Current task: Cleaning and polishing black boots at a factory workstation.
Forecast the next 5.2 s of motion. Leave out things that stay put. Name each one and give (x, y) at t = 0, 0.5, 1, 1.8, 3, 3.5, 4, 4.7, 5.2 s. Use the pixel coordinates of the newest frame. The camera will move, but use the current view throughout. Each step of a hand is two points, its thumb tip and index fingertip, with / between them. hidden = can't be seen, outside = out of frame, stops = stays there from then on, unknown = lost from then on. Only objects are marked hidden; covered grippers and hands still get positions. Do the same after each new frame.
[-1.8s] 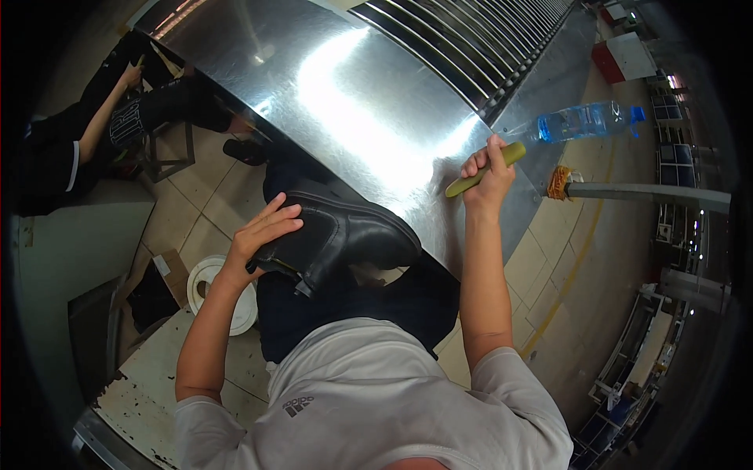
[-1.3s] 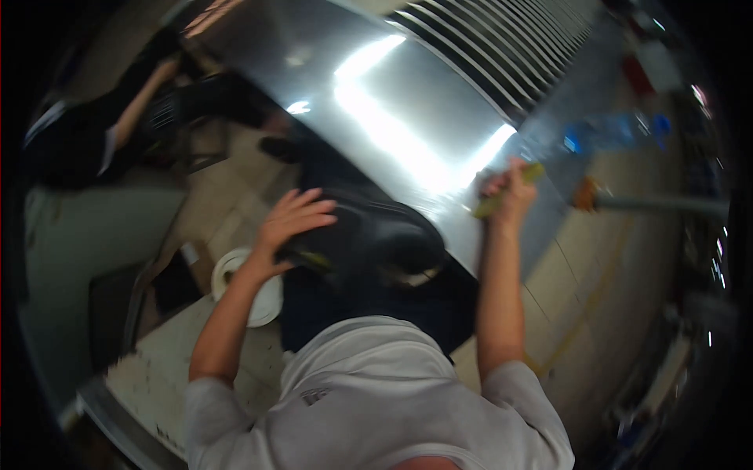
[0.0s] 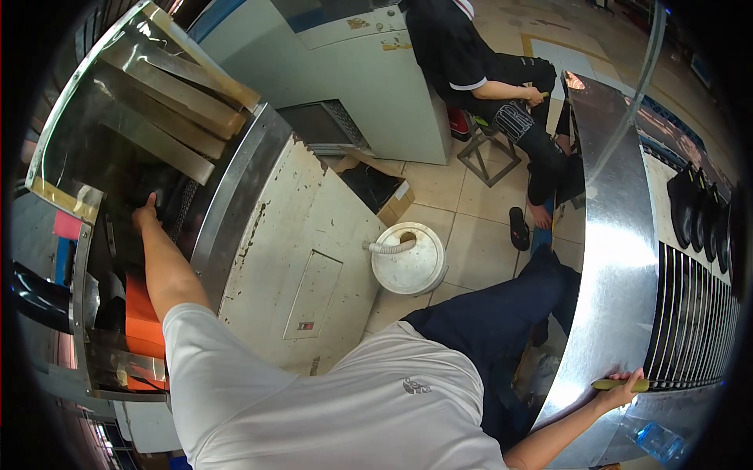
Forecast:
black ankle boot: (682, 203) (682, 203) (682, 203) (673, 199) (607, 329) (606, 330) (610, 330) (609, 330) (607, 338)
olive-green stick tool: (620, 384) (620, 383) (628, 372) (635, 381) (632, 375) (670, 343) (671, 333) (651, 362) (643, 372)
left hand: (151, 185)/(139, 205) (320, 67)/(300, 57) (599, 174)/(603, 156) (688, 197)/(659, 166) (614, 312)/(619, 304) (616, 315)/(613, 314) (620, 318)/(616, 317) (620, 317)/(617, 314) (623, 317)/(621, 314)
right hand: (639, 369)/(637, 367) (637, 365)/(633, 366) (644, 359)/(641, 359) (636, 375)/(638, 370) (649, 359)/(645, 357) (686, 334)/(679, 329) (685, 319)/(675, 321) (669, 355)/(653, 352) (660, 361)/(646, 363)

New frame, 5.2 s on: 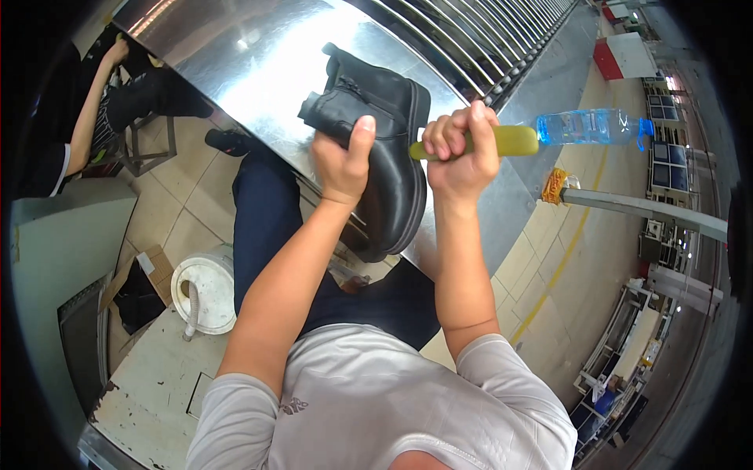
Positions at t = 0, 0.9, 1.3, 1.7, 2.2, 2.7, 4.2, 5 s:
black ankle boot: (382, 147) (369, 141) (308, 214) (306, 218) (288, 196) (316, 216) (315, 215) (411, 236)
olive-green stick tool: (474, 143) (437, 306) (464, 212) (433, 196) (433, 179) (441, 174) (433, 180) (512, 249)
left hand: (366, 119)/(362, 116) (342, 149)/(335, 117) (289, 253)/(280, 193) (302, 256)/(288, 196) (282, 229)/(265, 179) (308, 254)/(303, 197) (315, 244)/(306, 195) (377, 256)/(410, 233)
right hand: (485, 108)/(465, 130) (410, 307)/(398, 280) (479, 182)/(448, 194) (450, 161)/(422, 176) (445, 142)/(423, 159) (455, 136)/(436, 151) (430, 151)/(413, 166) (523, 223)/(504, 234)

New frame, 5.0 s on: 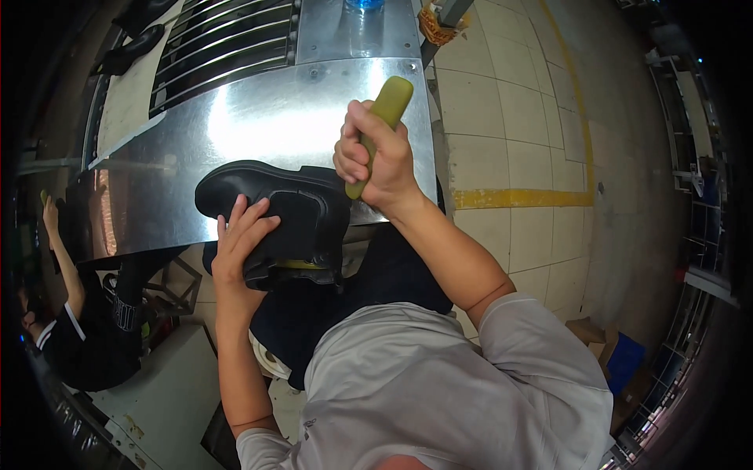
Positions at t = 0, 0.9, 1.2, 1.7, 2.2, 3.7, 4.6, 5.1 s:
black ankle boot: (288, 217) (278, 219) (272, 213) (272, 202) (262, 185) (202, 200) stops
olive-green stick tool: (379, 136) (228, 129) (184, 142) (168, 146) (359, 99) (318, 119) (326, 118) (314, 110)
left hand: (280, 255)/(276, 220) (308, 266)/(301, 238) (308, 266)/(307, 235) (307, 254)/(311, 218) (359, 239)/(257, 197) (287, 178)/(270, 138) (292, 175)/(277, 137) (293, 170)/(274, 139)
right hand: (356, 105)/(353, 134) (199, 144)/(219, 148) (160, 153)/(181, 154) (146, 148)/(165, 145) (328, 85)/(336, 98) (298, 92)/(301, 107) (310, 88)/(318, 108) (296, 87)/(301, 103)

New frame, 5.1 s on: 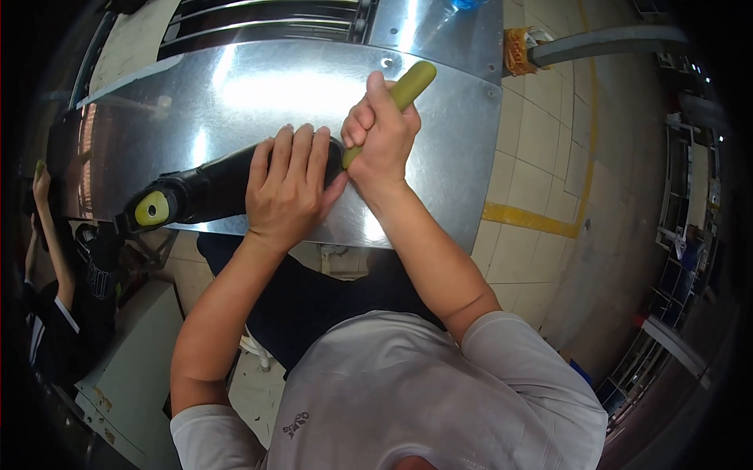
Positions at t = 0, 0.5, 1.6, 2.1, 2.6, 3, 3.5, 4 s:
olive-green stick tool: (387, 114) (377, 103) (331, 107) (362, 108) (381, 143) (361, 128) (384, 135) (351, 111)
left hand: (337, 171)/(325, 130) (337, 167)/(321, 135) (343, 170)/(313, 153) (328, 173)/(314, 149) (340, 216)/(318, 190) (344, 220)/(314, 199) (340, 218)/(315, 192) (346, 223)/(318, 200)
right hand: (375, 79)/(373, 99) (363, 65)/(365, 86) (295, 102)/(310, 111) (337, 88)/(349, 95) (360, 112)/(359, 131) (332, 111)/(335, 130) (361, 109)/(359, 131) (321, 93)/(324, 112)

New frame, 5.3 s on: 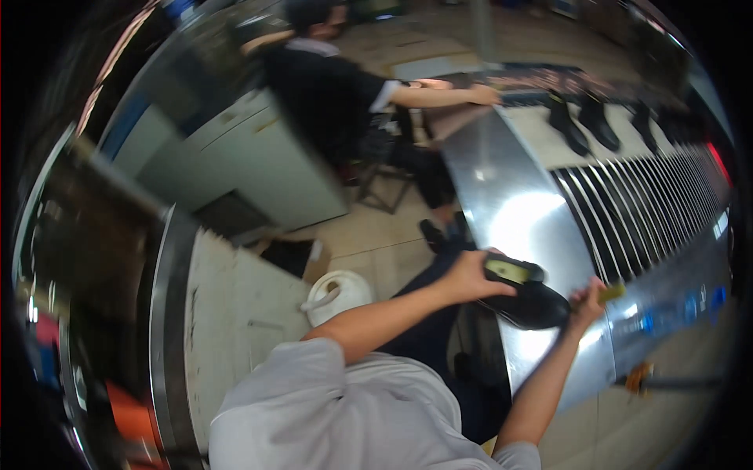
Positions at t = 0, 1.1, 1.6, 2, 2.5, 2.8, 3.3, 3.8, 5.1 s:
black ankle boot: (524, 296) (105, 310) hidden hidden hidden hidden hidden hidden hidden
olive-green stick tool: (598, 298) (598, 298) (595, 304) (570, 288) (576, 295) stops
left hand: (508, 289)/(503, 260) (93, 302)/(90, 323) (92, 326)/(98, 351) (102, 229)/(106, 220) (442, 279)/(447, 257) (451, 254)/(452, 247) (457, 253)/(455, 247) stops
right hand: (594, 279)/(593, 279) (599, 279)/(596, 280) (596, 283)/(593, 283) (582, 277)/(572, 276) (595, 286)/(579, 283) (591, 281)/(578, 283) (585, 277)/(580, 284) (585, 277)/(581, 284) (587, 284)/(586, 288)

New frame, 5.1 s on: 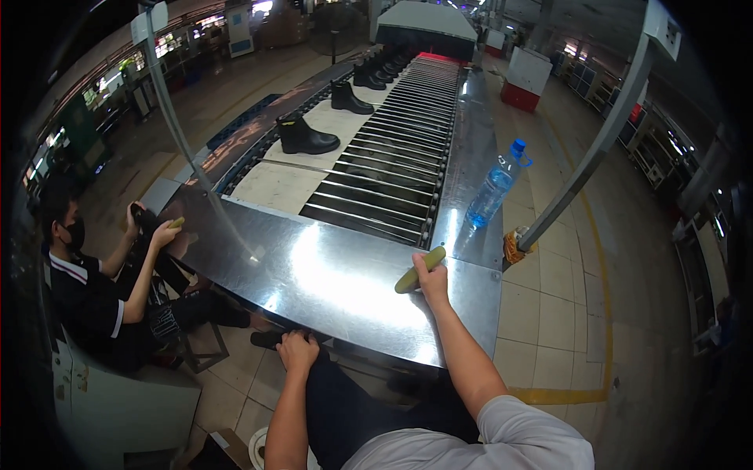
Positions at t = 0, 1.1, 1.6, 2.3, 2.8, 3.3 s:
olive-green stick tool: (420, 269) (421, 269) (428, 263) (435, 279) (441, 277) (427, 280)
right hand: (415, 256)/(417, 257) (414, 257)/(414, 259) (419, 254)/(422, 250) (439, 253)/(431, 256) (450, 253)/(443, 256) (420, 266)/(417, 259)

